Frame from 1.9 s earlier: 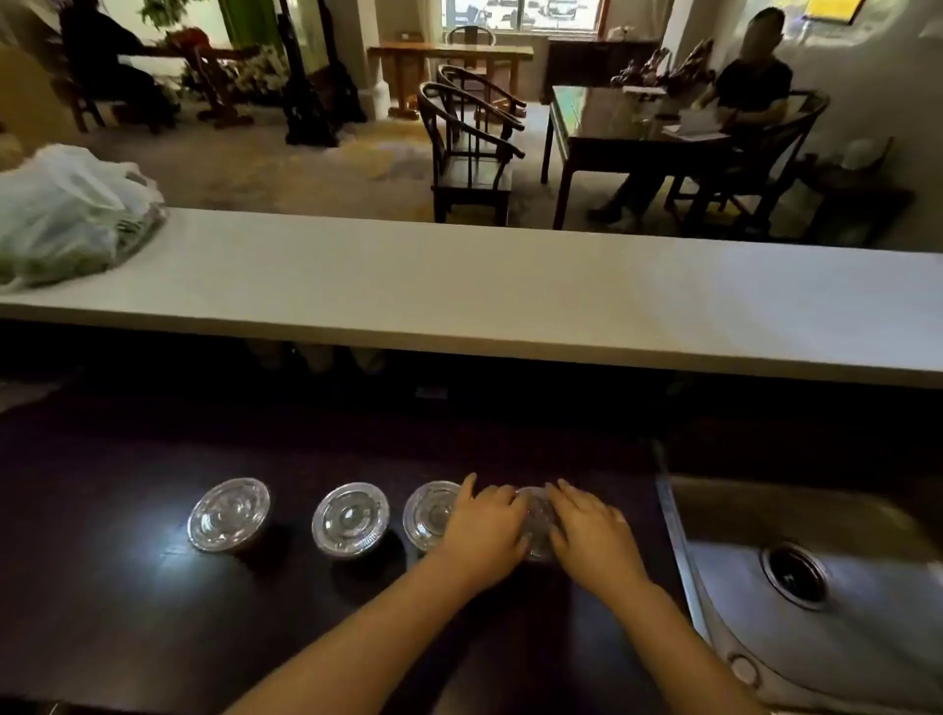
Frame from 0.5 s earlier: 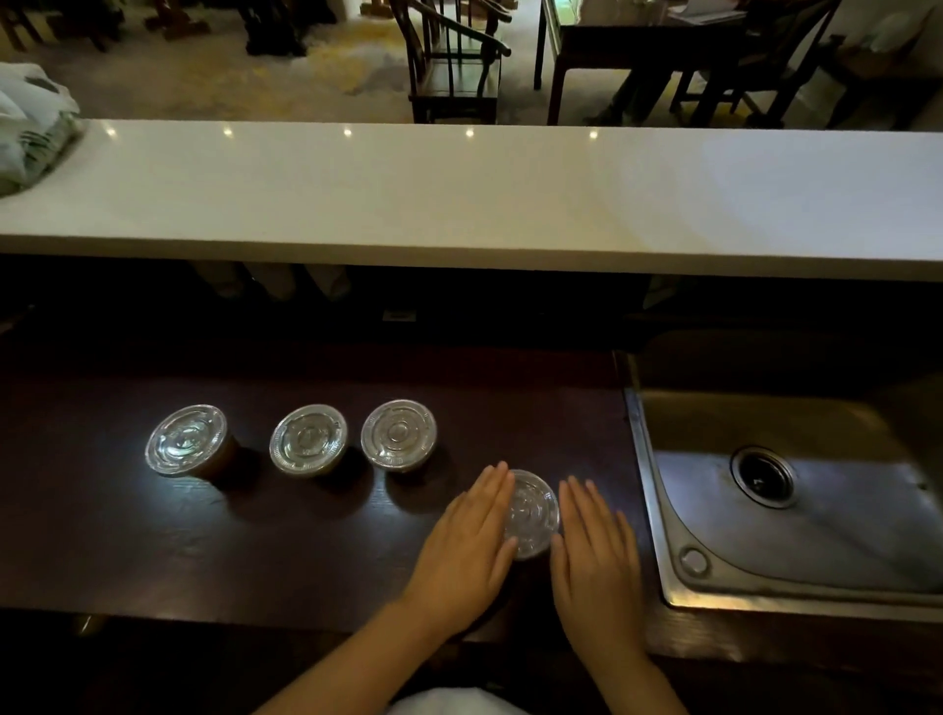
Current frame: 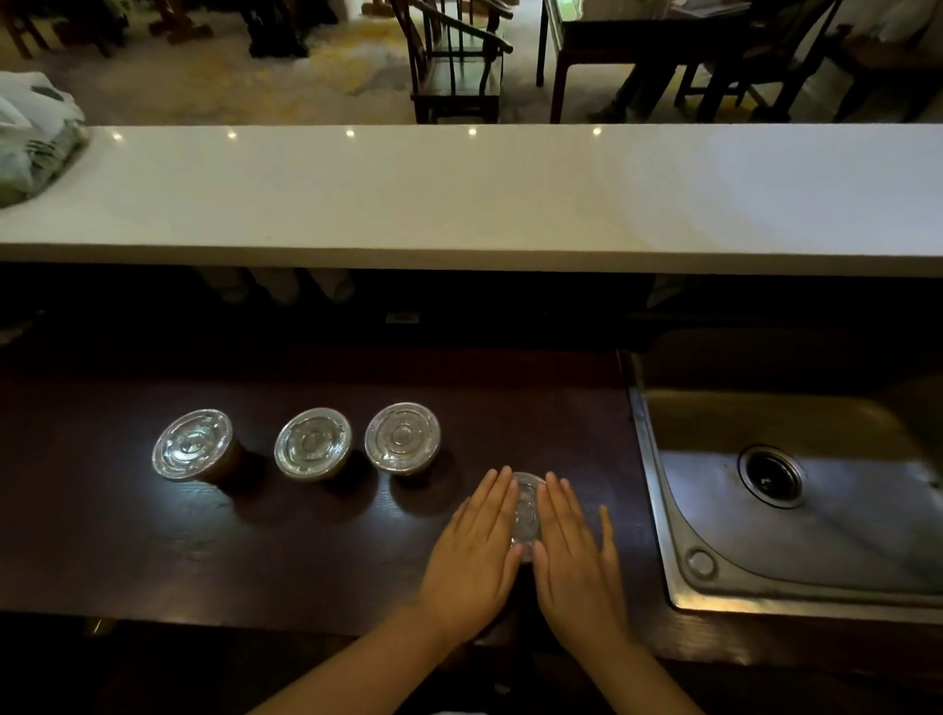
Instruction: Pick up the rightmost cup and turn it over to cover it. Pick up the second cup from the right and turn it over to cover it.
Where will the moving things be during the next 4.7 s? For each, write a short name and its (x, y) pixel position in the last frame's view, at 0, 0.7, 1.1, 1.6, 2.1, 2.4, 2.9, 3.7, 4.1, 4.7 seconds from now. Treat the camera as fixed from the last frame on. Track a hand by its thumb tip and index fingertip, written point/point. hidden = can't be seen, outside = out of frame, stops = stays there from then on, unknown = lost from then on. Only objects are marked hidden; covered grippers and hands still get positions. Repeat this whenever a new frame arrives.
lidded plastic cup of yellow drink: (526, 515) (524, 508) (542, 479) (549, 455) (524, 475) (541, 463) (542, 419) (533, 454) stops
lidded plastic cup of amber drink: (402, 441) (402, 441) (402, 441) (402, 441) (402, 441) (402, 441) (402, 441) (402, 441) (406, 437) (427, 523)
left hand: (518, 537)/(510, 479) (514, 545)/(507, 470) (515, 500)/(483, 466) (545, 503)/(537, 426) (541, 524)/(538, 451) (541, 518)/(535, 443) (486, 455)/(513, 444) (461, 475)/(484, 468) (414, 489)/(400, 426) (398, 538)/(397, 480)
right hand: (542, 527)/(543, 484) (543, 537)/(540, 531) (567, 495)/(568, 479) (577, 473)/(561, 458) (547, 495)/(518, 485) (557, 481)/(547, 469) (555, 447)/(554, 427) (524, 490)/(520, 456) (423, 459)/(408, 401) (418, 544)/(428, 481)

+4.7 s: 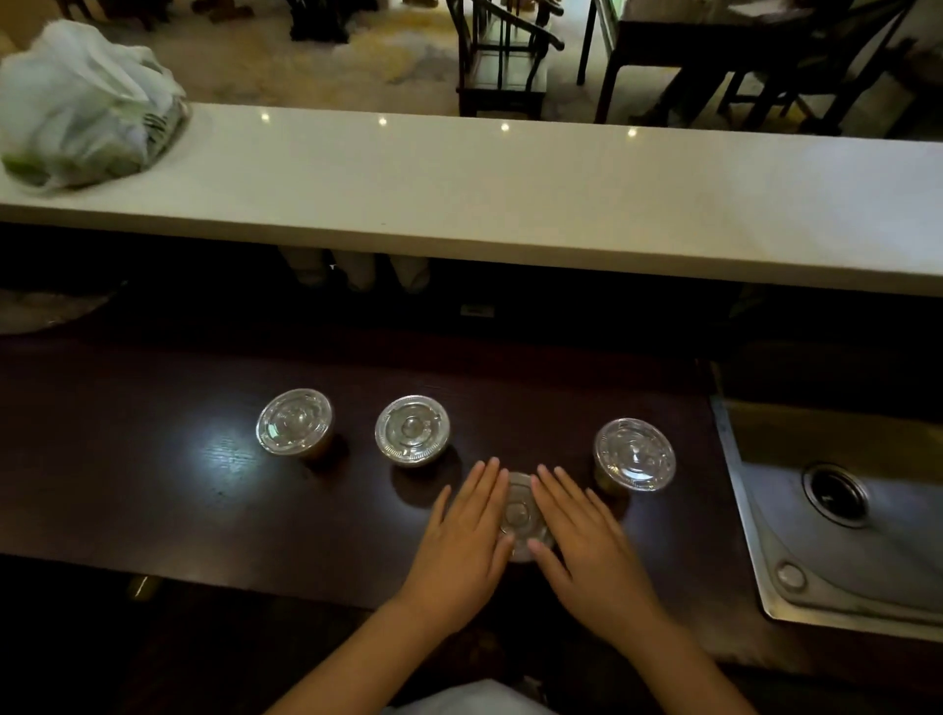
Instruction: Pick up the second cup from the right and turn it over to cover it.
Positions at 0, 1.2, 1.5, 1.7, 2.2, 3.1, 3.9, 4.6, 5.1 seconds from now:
lidded plastic cup of amber drink: (520, 516) (508, 527) (508, 527) (511, 527) (504, 506) (504, 465) (495, 474) (538, 441) (539, 442)
left hand: (508, 530)/(503, 472) (502, 545)/(490, 487) (500, 542)/(489, 482) (514, 561)/(501, 481) (503, 539)/(499, 487) (497, 530)/(494, 444) (502, 522)/(501, 441) (486, 447)/(516, 457) (469, 444)/(521, 450)
right hand: (529, 537)/(534, 475) (526, 535)/(517, 480) (524, 530)/(517, 481) (524, 576)/(514, 508) (526, 526)/(520, 522) (528, 484)/(520, 471) (514, 500)/(503, 490) (559, 458)/(550, 449) (547, 497)/(542, 464)

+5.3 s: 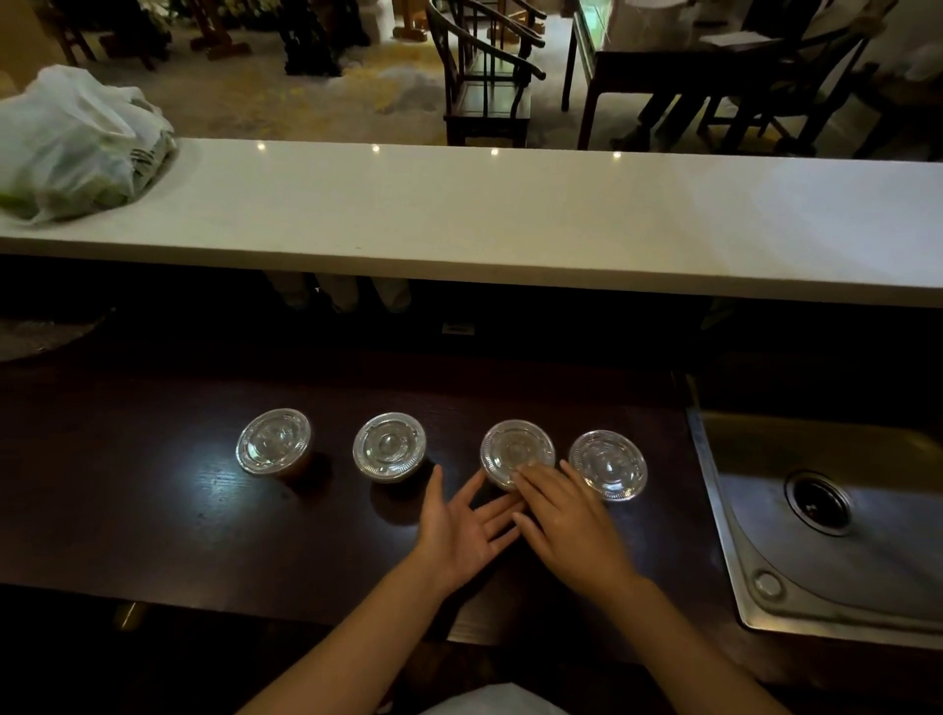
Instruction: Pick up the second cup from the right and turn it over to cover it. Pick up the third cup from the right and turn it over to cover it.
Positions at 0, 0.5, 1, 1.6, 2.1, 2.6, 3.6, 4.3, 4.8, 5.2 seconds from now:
lidded plastic cup of dark green drink: (390, 448) (407, 446) (397, 490) (396, 490) (403, 498) (403, 499) (370, 458) (356, 455) (346, 468) (393, 437)
left hand: (444, 462)/(495, 468) (403, 456)/(392, 414) (388, 510)/(375, 451) (378, 517)/(380, 455) (399, 532)/(391, 478) (405, 535)/(393, 475) (361, 493)/(360, 471) (316, 488)/(346, 428) (306, 512)/(338, 448) (307, 450)/(348, 453)
right hand: (517, 514)/(516, 480) (413, 461)/(413, 408) (405, 507)/(417, 465) (404, 510)/(418, 462) (411, 522)/(413, 464) (412, 521)/(412, 464) (399, 456)/(397, 444) (375, 484)/(368, 476) (362, 500)/(353, 493) (420, 445)/(422, 437)

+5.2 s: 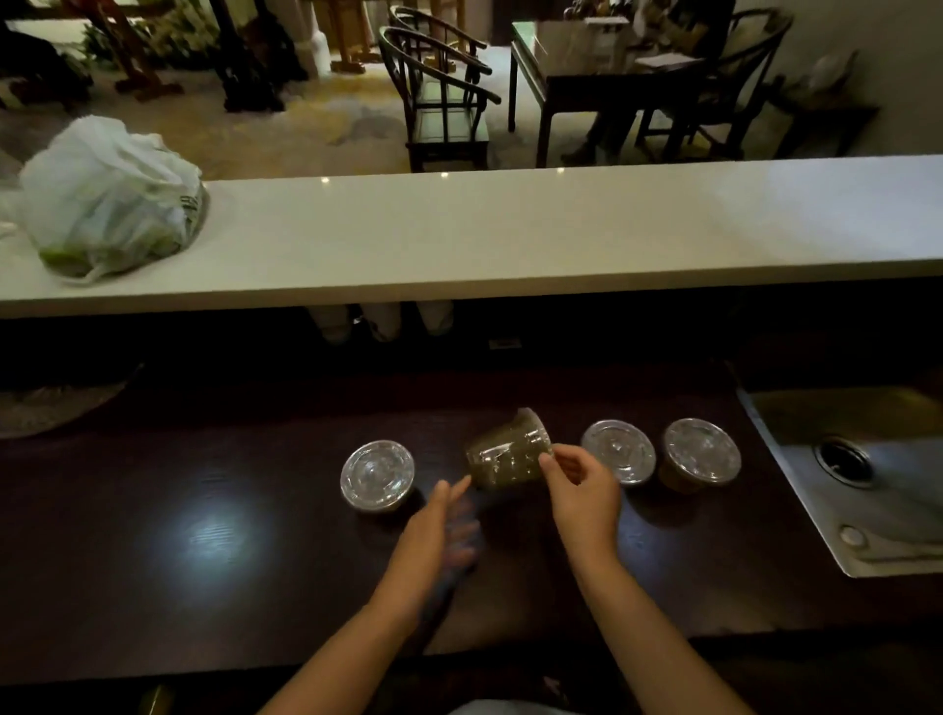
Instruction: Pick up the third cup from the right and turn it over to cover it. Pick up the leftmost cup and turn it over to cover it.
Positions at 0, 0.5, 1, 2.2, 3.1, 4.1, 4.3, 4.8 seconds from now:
lidded plastic cup of reddish-brown drink: (379, 478) (379, 478) (379, 478) (381, 465) (391, 492) (380, 480) (360, 461) (376, 449)
left hand: (448, 474)/(473, 473) (459, 452)/(502, 460) (457, 468)/(506, 470) (385, 483)/(363, 439) (383, 509)/(361, 461) (383, 504)/(344, 452) (360, 470)/(316, 426) (341, 531)/(336, 451)
right hand: (542, 454)/(544, 446) (524, 458)/(520, 457) (516, 493)/(514, 479) (386, 484)/(381, 440) (402, 503)/(398, 457) (391, 485)/(387, 478) (392, 453)/(388, 445) (401, 470)/(395, 462)

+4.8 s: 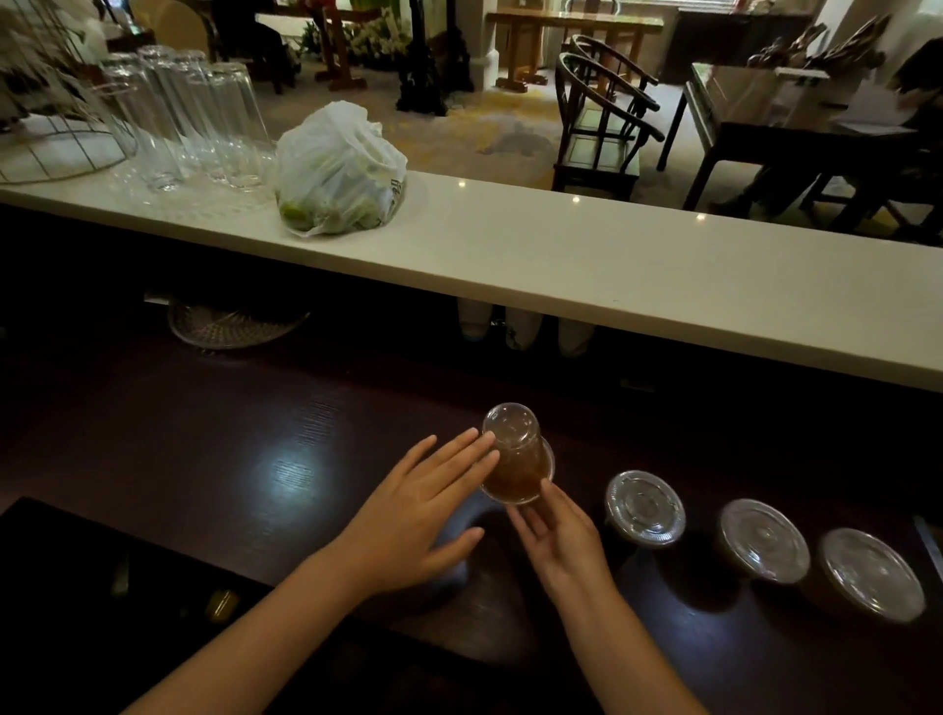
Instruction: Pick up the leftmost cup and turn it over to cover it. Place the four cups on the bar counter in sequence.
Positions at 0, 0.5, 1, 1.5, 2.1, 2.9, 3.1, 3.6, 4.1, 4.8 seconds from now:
lidded plastic cup of dark green drink: (642, 510) (642, 510) (642, 510) (642, 510) (642, 510) (642, 510) (635, 505) (639, 502) (690, 400) (679, 223)
lidded plastic cup of reddish-brown drink: (516, 454) (501, 517) (516, 484) (528, 479) (536, 481) (549, 480) (546, 480) (545, 483) (586, 380) (591, 225)
left hand: (481, 524)/(494, 446) (499, 561)/(514, 495) (496, 546)/(495, 471) (464, 484)/(498, 501) (470, 481)/(517, 492) (541, 529)/(575, 446) (536, 505)/(570, 452) (540, 505)/(568, 455) (580, 414)/(611, 346) (599, 230)/(616, 179)
right hand: (533, 482)/(527, 473) (511, 545)/(499, 535) (546, 498)/(542, 491) (544, 500)/(540, 492) (539, 537)/(540, 502) (617, 539)/(619, 466) (627, 576)/(620, 497) (622, 552)/(622, 501) (675, 427)/(675, 390) (666, 239)/(671, 201)

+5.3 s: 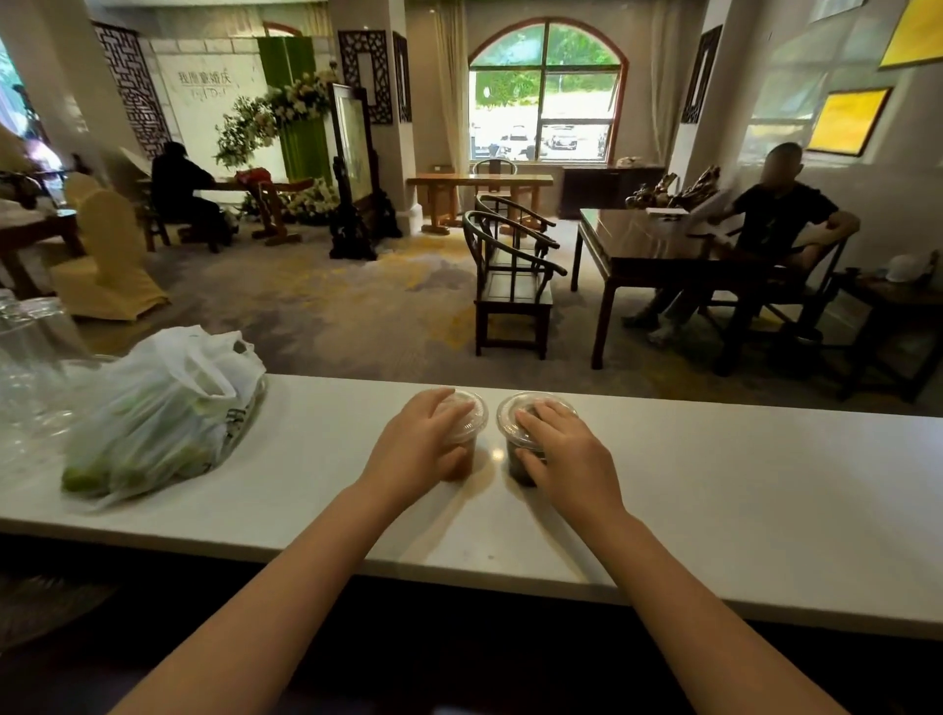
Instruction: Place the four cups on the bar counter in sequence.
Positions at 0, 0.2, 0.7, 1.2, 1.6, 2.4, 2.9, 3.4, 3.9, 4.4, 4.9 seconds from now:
lidded plastic cup of yellow drink: outside outside outside outside outside outside outside (825, 553) (740, 459) stops
lidded plastic cup of amber drink: outside outside outside outside outside outside outside (726, 553) (657, 458) (656, 447) (645, 446)
left hand: (458, 450)/(467, 399) (454, 451)/(466, 401) (482, 473)/(488, 422) outside outside outside outside (738, 588)/(725, 502) (674, 472)/(655, 417) (666, 463)/(655, 416) (664, 462)/(649, 403)
right hand: (523, 458)/(520, 415) (521, 462)/(519, 421) (529, 467)/(533, 434) outside outside outside outside (811, 596)/(832, 527) (720, 472)/(737, 423) (719, 468)/(735, 421) (723, 463)/(737, 411)

